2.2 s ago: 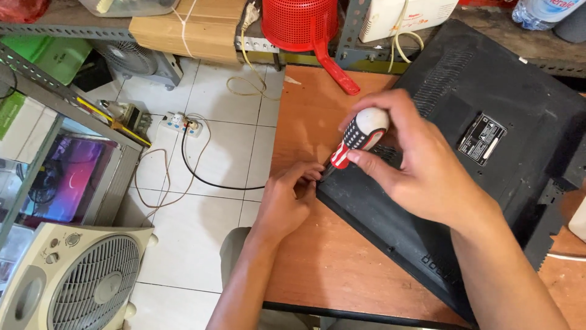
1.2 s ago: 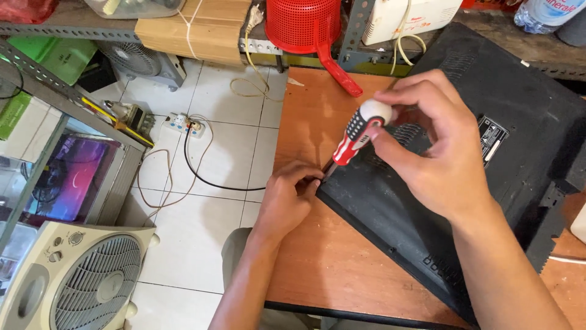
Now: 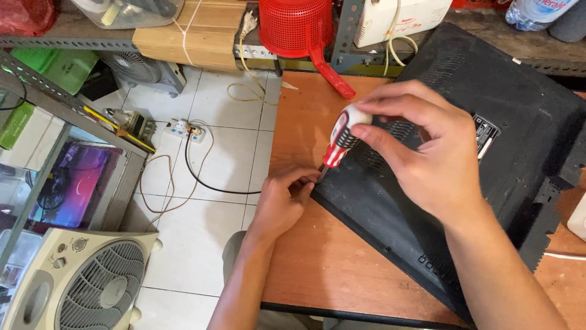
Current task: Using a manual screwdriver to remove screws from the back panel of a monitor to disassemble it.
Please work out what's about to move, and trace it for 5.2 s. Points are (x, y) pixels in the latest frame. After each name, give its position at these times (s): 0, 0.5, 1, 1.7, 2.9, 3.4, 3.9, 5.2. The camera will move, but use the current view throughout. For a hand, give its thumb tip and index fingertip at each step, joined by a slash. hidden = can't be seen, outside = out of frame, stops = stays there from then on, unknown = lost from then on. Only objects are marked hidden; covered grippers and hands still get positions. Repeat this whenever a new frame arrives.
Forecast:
stars-and-stripes screwdriver: (341, 142) (348, 147) (390, 111) (377, 125) (340, 150) (343, 147) (351, 140) (337, 151)
right hand: (353, 127)/(358, 108) (340, 149)/(345, 122) (416, 93)/(446, 56) (388, 106)/(411, 82) (347, 145)/(356, 117) (335, 137)/(358, 113) (344, 124)/(374, 103) (346, 143)/(356, 117)

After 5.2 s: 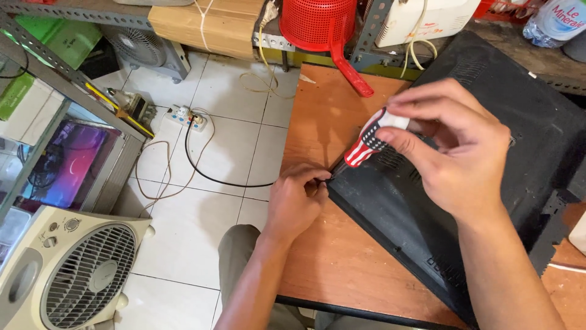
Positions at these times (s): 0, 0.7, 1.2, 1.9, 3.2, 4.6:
right hand: (377, 136)/(392, 110) (389, 142)/(394, 115) (383, 126)/(401, 107) (383, 129)/(404, 107) (382, 136)/(402, 100) (379, 122)/(392, 101)

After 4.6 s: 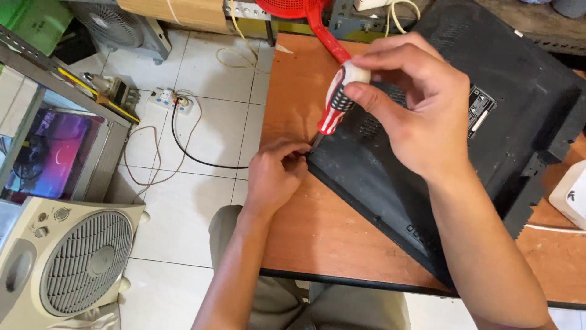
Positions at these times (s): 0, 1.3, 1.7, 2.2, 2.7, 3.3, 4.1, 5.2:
stars-and-stripes screwdriver: (335, 108) (338, 113) (338, 113) (330, 110) (341, 107) (344, 99) (346, 98) (339, 117)
left hand: (298, 162)/(309, 150) (302, 155)/(310, 147) (305, 154)/(311, 148) (304, 154)/(310, 148) (301, 157)/(309, 149) (298, 157)/(307, 151) (308, 148)/(310, 151) (304, 152)/(308, 150)
right hand: (346, 87)/(357, 63) (328, 106)/(343, 64) (332, 96)/(341, 66) (337, 98)/(346, 58) (351, 91)/(363, 60) (355, 83)/(370, 59) (359, 81)/(372, 59) (353, 116)/(361, 102)

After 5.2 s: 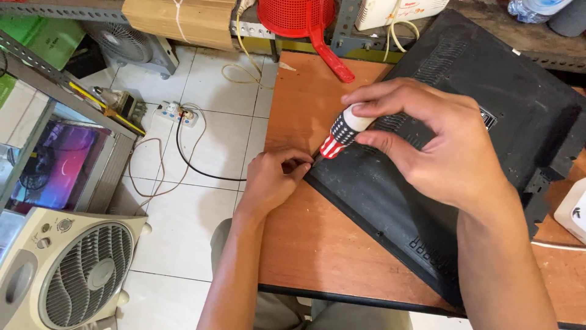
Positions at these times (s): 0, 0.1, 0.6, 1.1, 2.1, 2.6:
right hand: (353, 134)/(361, 121) (358, 130)/(350, 104) (357, 123)/(349, 104) (345, 115)/(356, 92) (362, 112)/(365, 85) (354, 110)/(365, 90)

